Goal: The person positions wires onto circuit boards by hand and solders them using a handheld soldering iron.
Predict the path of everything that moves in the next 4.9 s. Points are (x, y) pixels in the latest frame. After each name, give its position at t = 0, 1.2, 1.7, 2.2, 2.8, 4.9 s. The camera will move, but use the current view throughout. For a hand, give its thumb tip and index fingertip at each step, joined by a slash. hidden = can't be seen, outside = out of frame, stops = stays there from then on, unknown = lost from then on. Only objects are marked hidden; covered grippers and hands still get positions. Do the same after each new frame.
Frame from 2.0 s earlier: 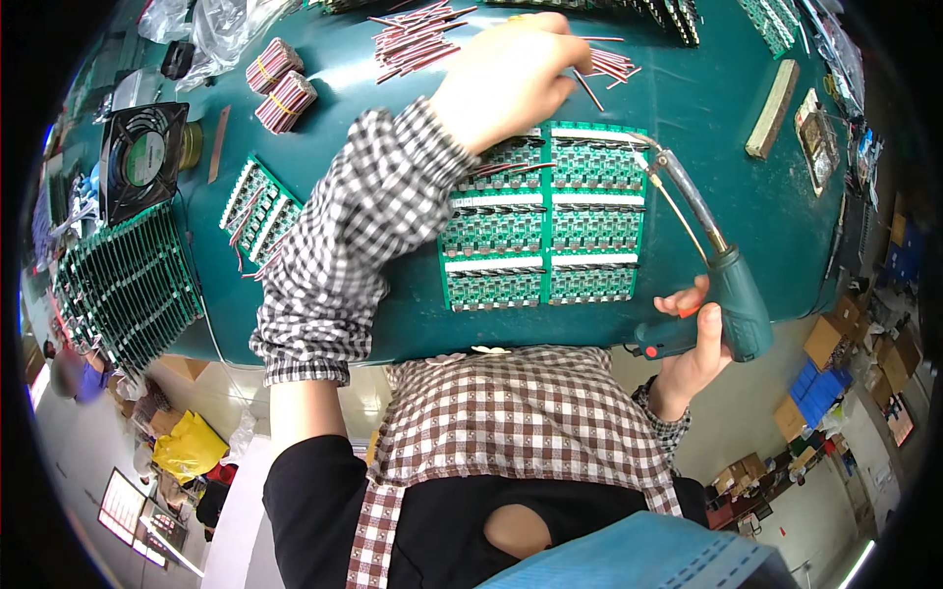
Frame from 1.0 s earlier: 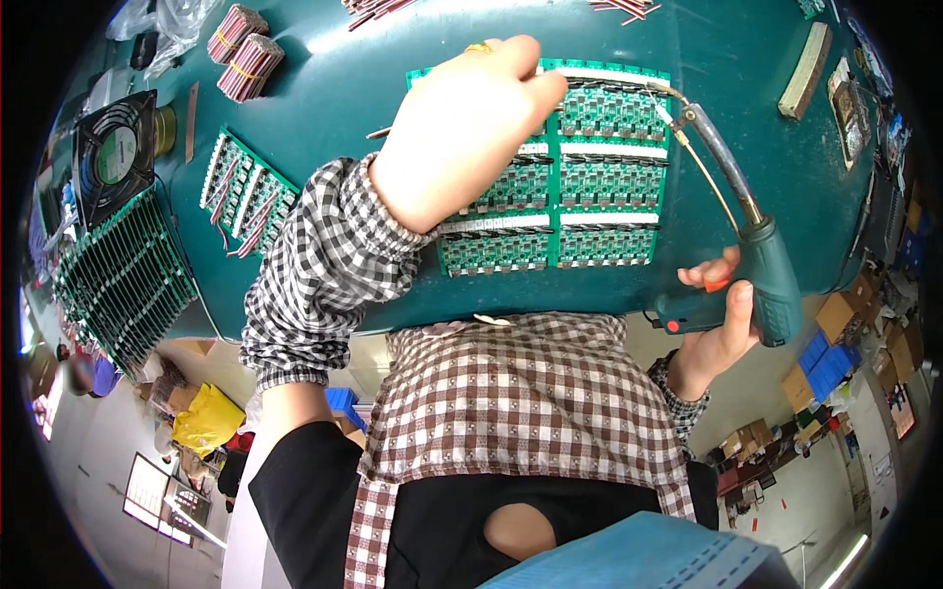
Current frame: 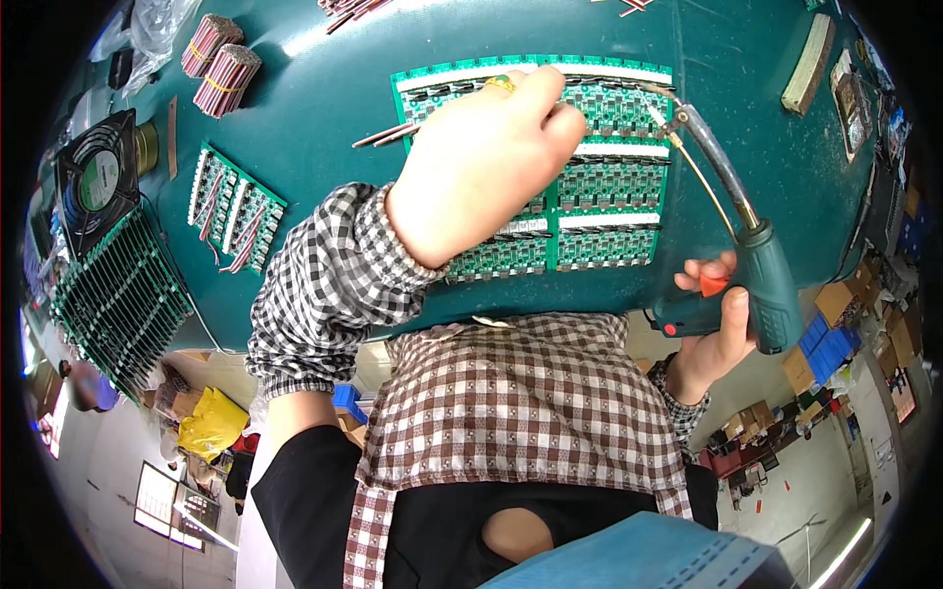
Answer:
green soldering gun: (760, 253) (738, 254) (731, 255) stops
right hand: (737, 289)/(731, 246) (708, 294)/(713, 250) (696, 294)/(709, 253) (693, 292)/(706, 252) (680, 288)/(701, 261) (685, 290)/(705, 265)

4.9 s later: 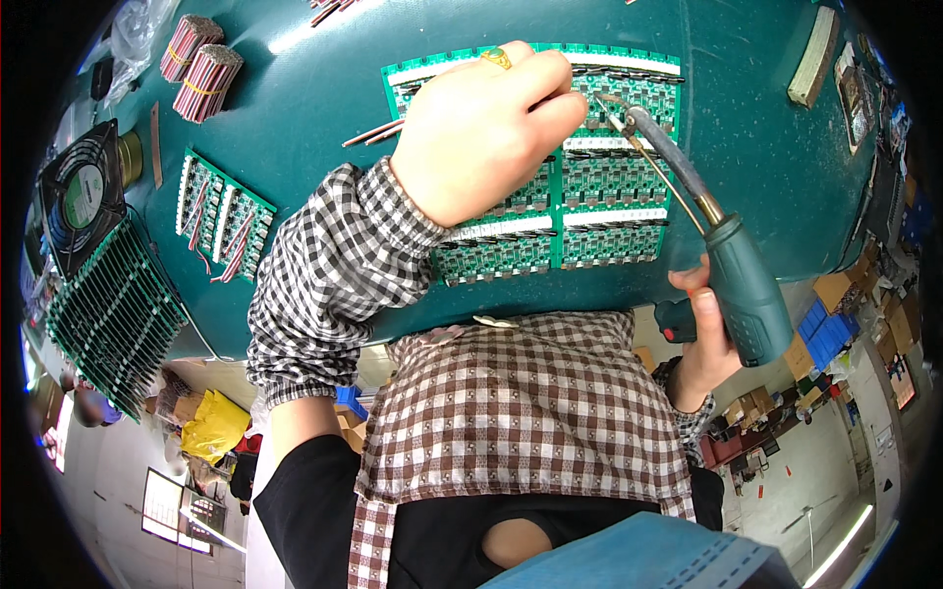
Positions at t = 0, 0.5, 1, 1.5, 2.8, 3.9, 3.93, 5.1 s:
green soldering gun: (734, 250) (728, 248) (734, 252) (732, 253) (730, 254) (845, 261) (834, 261) (727, 251)
right hand: (690, 286)/(709, 260) (682, 285)/(701, 262) (688, 289)/(707, 265) (694, 293)/(713, 249) (684, 291)/(707, 263) (829, 272)/(826, 242) (818, 277)/(814, 244) (691, 291)/(706, 248)

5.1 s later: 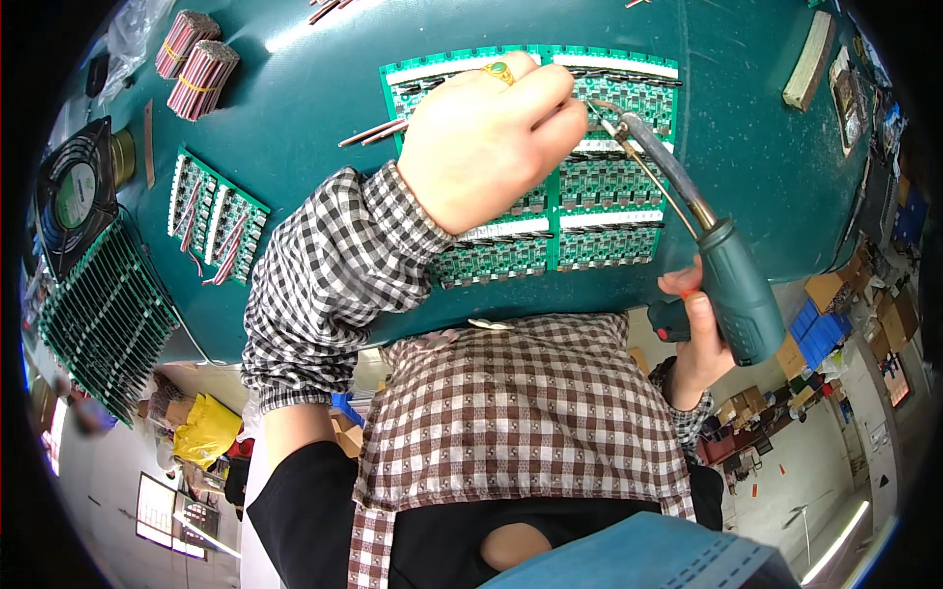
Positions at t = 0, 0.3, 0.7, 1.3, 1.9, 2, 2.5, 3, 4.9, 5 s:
green soldering gun: (725, 253) (723, 252) (727, 255) (725, 254) (727, 257) (727, 258) (723, 256) (722, 255) (783, 250) (780, 243)
left hand: (532, 129)/(573, 110) (532, 128)/(573, 109) (533, 127)/(571, 109) (532, 127)/(570, 109) (535, 129)/(574, 111) (535, 128)/(573, 110) (532, 131)/(573, 110) (534, 128)/(572, 110) (532, 91)/(546, 73) (540, 80)/(547, 60)
right hand: (690, 293)/(703, 250) (688, 291)/(702, 248) (690, 292)/(704, 252) (688, 293)/(703, 251) (690, 294)/(705, 255) (691, 296)/(705, 255) (690, 294)/(702, 252) (678, 291)/(696, 264) (771, 279)/(748, 240) (772, 274)/(747, 235)

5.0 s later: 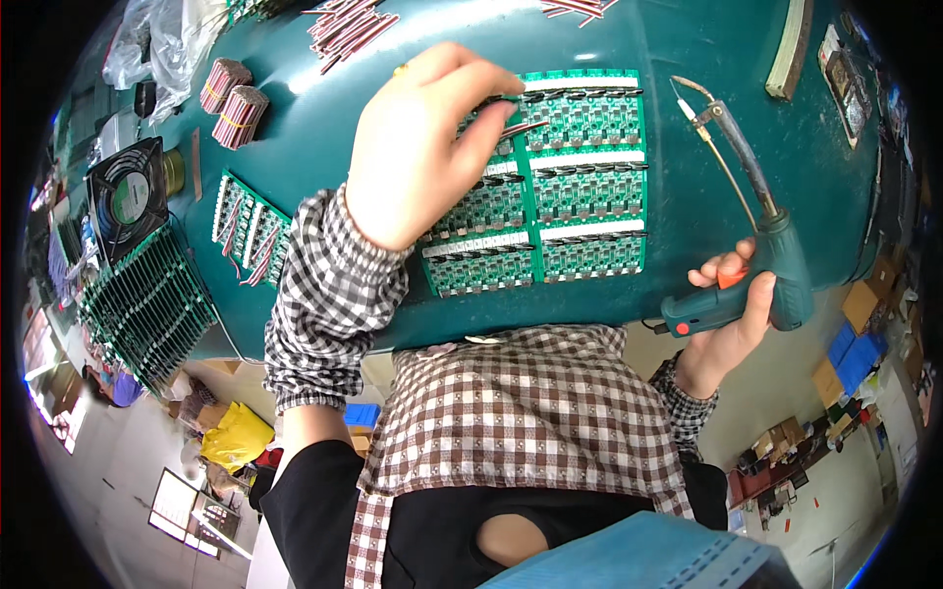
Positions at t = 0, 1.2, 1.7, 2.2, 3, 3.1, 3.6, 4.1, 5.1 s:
green soldering gun: (778, 244) (786, 245) (782, 248) (781, 251) (747, 256) (739, 255) (731, 254) stops
short pink and black wire: hidden (549, 30) (515, 45) hidden hidden hidden hidden hidden hidden
left hand: (506, 109)/(509, 91) (524, 34)/(504, 30) (505, 41)/(489, 32) (519, 153)/(547, 118) (533, 158)/(559, 122) (532, 156)/(557, 122) (535, 157)/(560, 123) (535, 145)/(559, 122) (531, 158)/(561, 128)
right hand: (770, 278)/(743, 241) (778, 276)/(752, 240) (774, 278)/(748, 239) (768, 286)/(747, 242) (724, 293)/(724, 247) (713, 291)/(717, 247) (703, 292)/(710, 251) (699, 289)/(708, 248) unknown

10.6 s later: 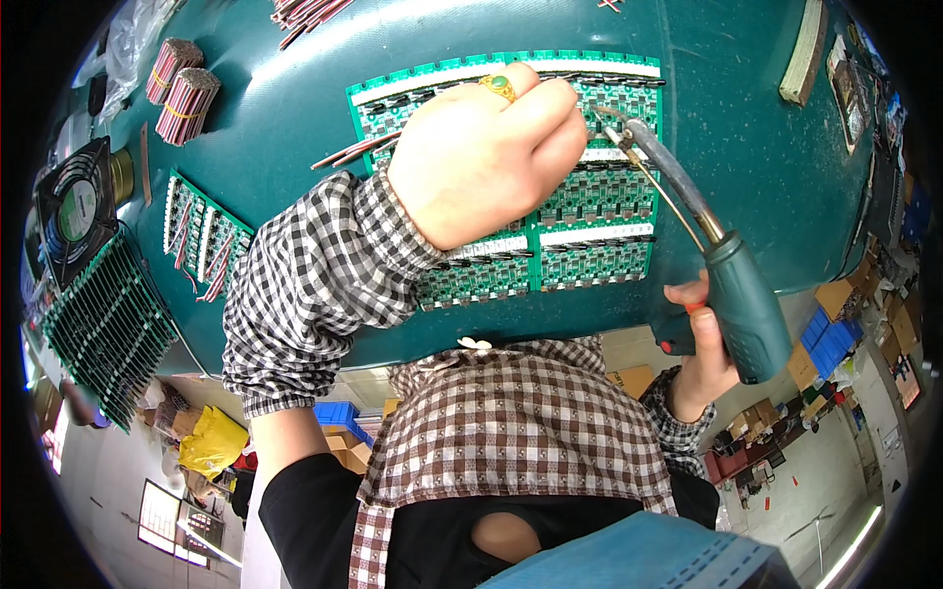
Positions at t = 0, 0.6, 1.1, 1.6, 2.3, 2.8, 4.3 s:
green soldering gun: (732, 267) (728, 266) (725, 265) (732, 268) (727, 264) (732, 267) (775, 261)
right hand: (692, 309)/(708, 264) (695, 312)/(708, 264) (687, 308)/(700, 264) (693, 313)/(708, 264) (695, 308)/(704, 260) (698, 311)/(709, 263) (755, 294)/(744, 253)

